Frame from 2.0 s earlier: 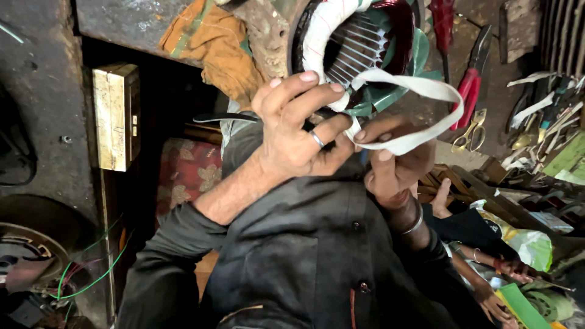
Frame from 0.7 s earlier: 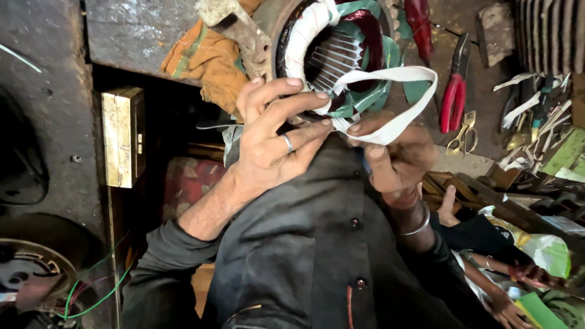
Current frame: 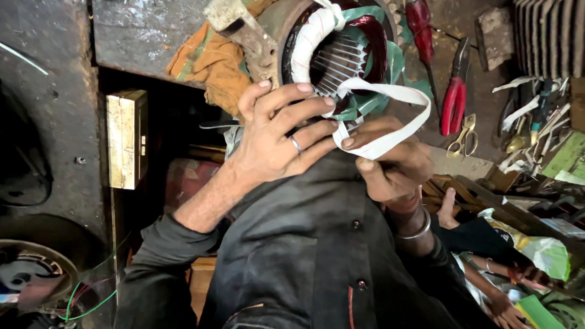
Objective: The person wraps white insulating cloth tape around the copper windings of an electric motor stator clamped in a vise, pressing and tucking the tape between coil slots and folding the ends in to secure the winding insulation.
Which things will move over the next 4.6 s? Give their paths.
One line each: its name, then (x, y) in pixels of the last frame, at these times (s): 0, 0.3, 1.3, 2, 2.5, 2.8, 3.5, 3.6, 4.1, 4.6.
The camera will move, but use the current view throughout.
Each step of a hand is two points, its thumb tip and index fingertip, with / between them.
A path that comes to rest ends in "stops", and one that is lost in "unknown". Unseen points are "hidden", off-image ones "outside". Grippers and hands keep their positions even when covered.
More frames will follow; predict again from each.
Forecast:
white cloth tape strip: (416, 99) (416, 98) (357, 50) (324, 69) (323, 69) (326, 75) (443, 174) (418, 183) (352, 127) (379, 158)
left hand: (327, 136)/(329, 128) (326, 135)/(328, 129) (342, 136)/(332, 108) (329, 133)/(326, 128) (328, 127)/(333, 100) (335, 124)/(337, 95) (350, 120)/(335, 96) (351, 120)/(336, 95) (351, 115)/(337, 93) (344, 107)/(334, 83)
right hand: (361, 152)/(367, 149) (363, 151)/(369, 147) (360, 87)/(368, 79) (343, 89)/(346, 74) (345, 88)/(350, 79) (372, 113)/(391, 94) (466, 220)/(462, 207) (454, 215)/(460, 202) (333, 138)/(332, 135) (424, 135)/(388, 159)

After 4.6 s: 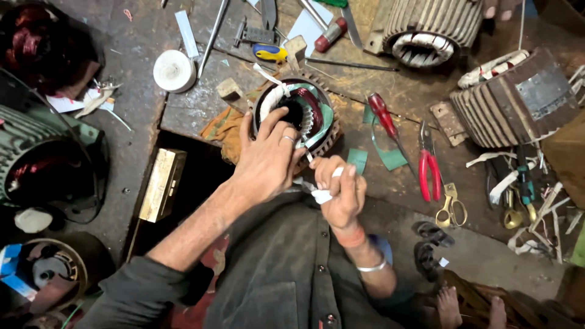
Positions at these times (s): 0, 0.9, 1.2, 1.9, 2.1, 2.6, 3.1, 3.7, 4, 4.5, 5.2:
white cloth tape strip: (324, 187) (332, 193) (322, 182) (323, 175) (338, 189) (324, 210) (334, 220) (333, 185) (359, 173) (309, 201) (302, 213)
electric motor stator: (292, 114) (296, 118) (290, 113) (291, 112) (290, 120) (294, 119) (305, 131) (301, 127) (303, 148) (287, 120) (284, 124)
left hand: (302, 153)/(293, 135) (308, 155)/(309, 139) (310, 153)/(310, 146) (313, 161)/(312, 144) (282, 95)/(288, 106) (364, 106)/(317, 115) (372, 108)/(328, 117) (309, 177)/(291, 145) (291, 176)/(293, 166) (280, 144)/(270, 127) (282, 144)/(271, 136)
right hand: (353, 166)/(335, 192) (362, 137)/(356, 167) (328, 123)/(343, 147) (338, 127)/(348, 150) (379, 147)/(354, 162) (357, 188)/(337, 194) (359, 189)/(340, 201) (357, 161)/(346, 167) (366, 175)/(352, 178) (409, 215)/(383, 213) (413, 211)/(382, 206)

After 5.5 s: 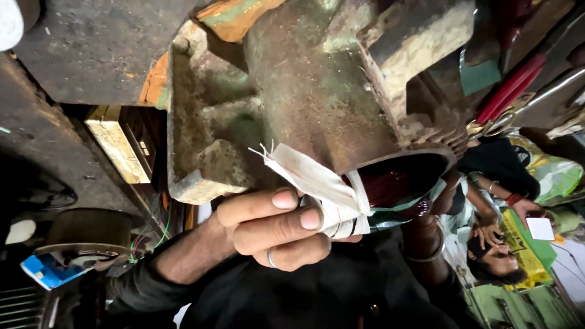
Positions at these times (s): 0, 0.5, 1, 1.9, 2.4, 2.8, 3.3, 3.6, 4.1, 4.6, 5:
white cloth tape strip: (347, 226) (334, 216) (344, 235) (384, 196) (388, 232) (405, 212) (392, 198) (392, 203) (389, 209) (387, 241) (372, 270)
electric motor stator: (329, 123) (323, 123) (318, 126) (341, 137) stops
left hand: (338, 218)/(303, 233) (346, 219)/(296, 232) (346, 219)/(314, 238) (319, 222)/(300, 205) (367, 225)/(379, 233) (362, 232)/(379, 238) (376, 220)/(380, 235) (377, 228)/(395, 238) (363, 237)/(378, 246) (366, 253)/(380, 258) (369, 259)/(387, 272)
right hand: (462, 169)/(429, 155) (428, 175)/(401, 168) (441, 182)/(417, 182) (443, 185)/(410, 196) (395, 275)/(385, 254) (409, 235)/(414, 243) (425, 225)/(426, 228) (424, 225)/(416, 223) (420, 226)/(413, 223) (398, 233)/(401, 231) (383, 271)/(387, 280)

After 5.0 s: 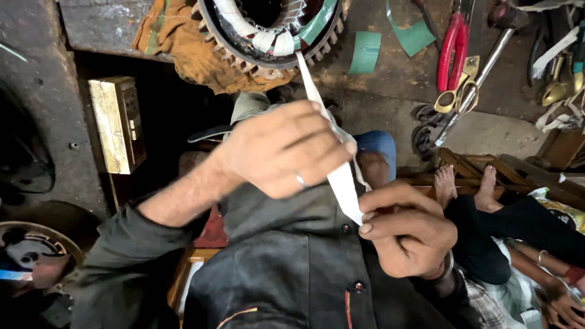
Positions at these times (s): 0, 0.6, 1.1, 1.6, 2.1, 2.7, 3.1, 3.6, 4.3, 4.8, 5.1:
white cloth tape strip: (343, 187) (305, 71) (323, 127) (359, 139) (343, 129) (474, 127) (447, 164) (425, 141) (443, 139) (390, 170) (344, 178)
left hand: (330, 154)/(347, 145) (323, 141)/(334, 121) (361, 120)/(366, 89) (378, 88)/(381, 81) (308, 103)/(322, 85) (310, 115)/(318, 113) (278, 107)/(287, 111) (286, 114)/(283, 104) (302, 134)/(330, 115) (329, 180)/(335, 135) (326, 135)/(323, 111)
right hand: (369, 216)/(373, 221) (379, 144)/(388, 117) (362, 141)/(365, 132) (375, 135)/(362, 149) (369, 149)/(352, 165) outside outside (537, 172)/(491, 178) outside/(567, 178) (456, 173)/(462, 142) (329, 160)/(349, 158)

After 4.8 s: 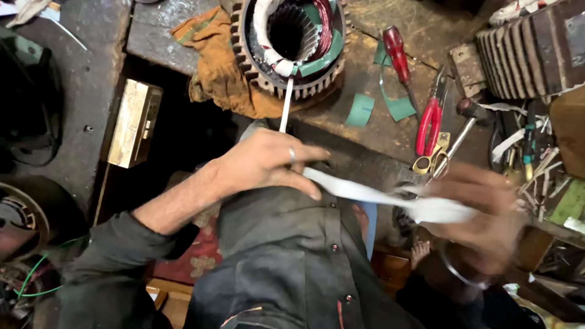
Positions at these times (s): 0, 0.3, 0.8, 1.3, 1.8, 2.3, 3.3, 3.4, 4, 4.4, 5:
white cloth tape strip: (366, 194) (326, 196) (303, 189) (285, 101) (231, 125) (302, 147) (300, 94) (288, 89) (324, 100) (314, 76) (296, 77)
thin wire threading needle: hidden hidden hidden (334, 127) (328, 108) (321, 84) (297, 69) (314, 88) (393, 175) hidden hidden
left hand: (312, 194)/(324, 155) (317, 155)/(317, 136) (316, 150)/(317, 145) (316, 160)/(319, 152) (319, 165)/(321, 154) (310, 161)/(301, 133) (320, 99)/(307, 96) (319, 95)/(311, 98) (275, 59)/(279, 101) (287, 112)/(282, 83) (287, 126)/(285, 73)
right hand: (420, 205)/(425, 180) (315, 180)/(333, 181) (307, 192)/(314, 174) (352, 170)/(339, 144) (353, 140)/(345, 111) (336, 46)/(339, 39) (307, 58)/(312, 56) (291, 51)/(292, 41) (461, 194)/(455, 183) (487, 70)/(482, 57) (283, 142)/(294, 109)

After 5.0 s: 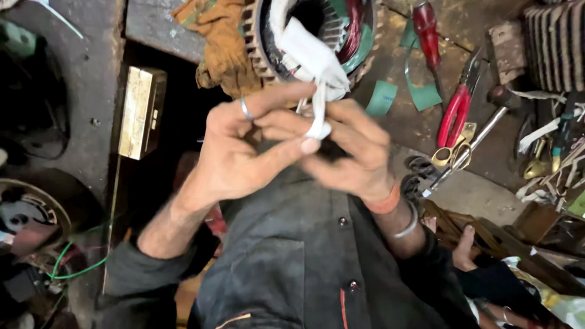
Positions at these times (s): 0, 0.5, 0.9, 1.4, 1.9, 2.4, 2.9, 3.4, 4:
white cloth tape strip: (320, 87) (408, 58) (406, 92) (372, 84) (370, 81) (361, 28) (329, 36) (319, 67) (346, 126)
left hand: (311, 145)/(310, 88) (381, 71)/(406, 4) (354, 98)/(419, 47) (303, 116)/(316, 103) (296, 94)/(298, 89) (308, 89)/(302, 80) (294, 103)/(313, 75) (302, 93)/(312, 69) (307, 88)/(314, 67)
right hand: (303, 152)/(316, 121) (357, 98)/(360, 80) (352, 122)/(365, 92) (333, 150)/(353, 146) (338, 119)/(355, 117) (337, 38)/(356, 38) (343, 55)/(362, 57) (304, 118)/(322, 112) (376, 182)/(380, 179)

